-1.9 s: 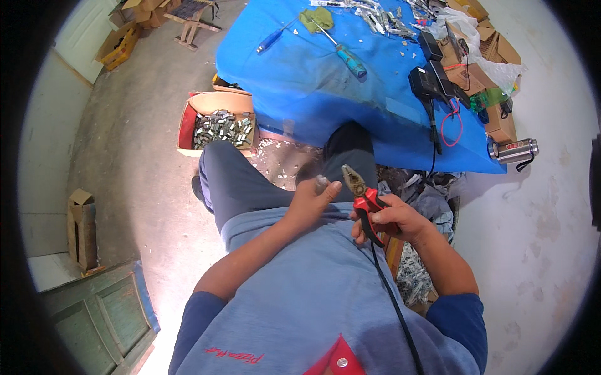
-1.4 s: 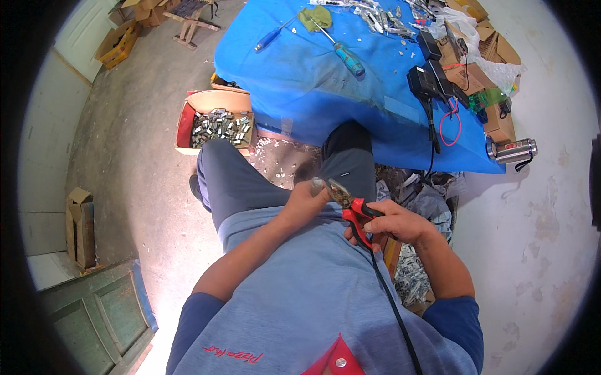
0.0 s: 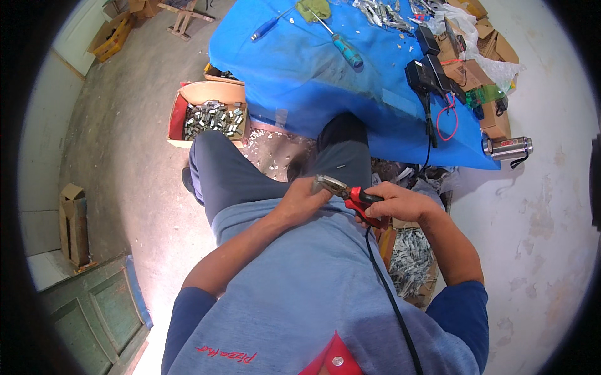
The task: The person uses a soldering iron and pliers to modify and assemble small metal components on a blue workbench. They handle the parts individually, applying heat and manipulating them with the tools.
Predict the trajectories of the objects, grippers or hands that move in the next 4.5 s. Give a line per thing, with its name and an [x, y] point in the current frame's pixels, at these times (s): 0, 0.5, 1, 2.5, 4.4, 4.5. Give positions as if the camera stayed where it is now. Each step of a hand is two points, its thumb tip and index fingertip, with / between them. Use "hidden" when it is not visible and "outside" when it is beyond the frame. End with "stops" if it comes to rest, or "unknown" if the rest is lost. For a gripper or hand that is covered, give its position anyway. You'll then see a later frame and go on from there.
red and black pliers: [353, 197] [355, 200] [343, 212] [345, 193] stops
left hand: [333, 189]/[336, 190] [332, 193]/[333, 195] [332, 190]/[323, 199] [332, 196]/[320, 207] [327, 198]/[336, 196] [327, 198]/[336, 197]
right hand: [369, 215]/[360, 217] [369, 218]/[364, 219] [351, 227]/[340, 234] [360, 210]/[346, 182] [364, 210]/[353, 177] [364, 210]/[354, 178]

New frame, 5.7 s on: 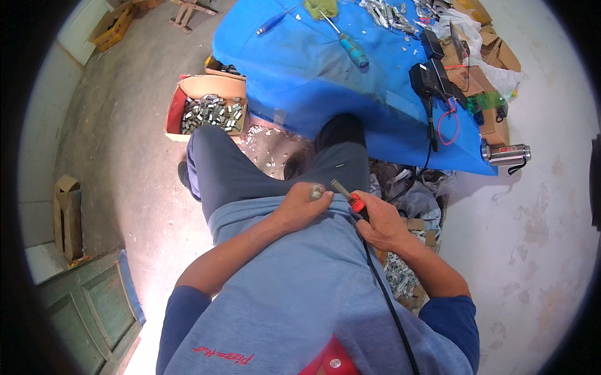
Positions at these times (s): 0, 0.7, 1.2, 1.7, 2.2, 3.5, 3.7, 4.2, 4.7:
red and black pliers: [356, 202] [348, 198] [347, 198] [346, 203] [345, 200] [343, 205] [343, 204] [378, 176] [396, 76]
small cylindrical metal component: [316, 192] [316, 191] [316, 192] [317, 195] [314, 196] [316, 198] [316, 201] [311, 195] [287, 184]
left hand: [331, 195]/[318, 206] [326, 197]/[334, 196] [325, 197]/[336, 195] [325, 204]/[328, 205] [325, 205]/[328, 203] [325, 206]/[324, 210] [324, 209]/[323, 212] [330, 199]/[312, 211] [303, 179]/[294, 196]
right hand: [362, 221]/[355, 194] [356, 217]/[354, 184] [354, 215]/[350, 188] [349, 214]/[345, 195] [350, 209]/[347, 190] [349, 214]/[342, 199] [347, 213]/[341, 197] [372, 189]/[372, 178] [393, 79]/[405, 75]

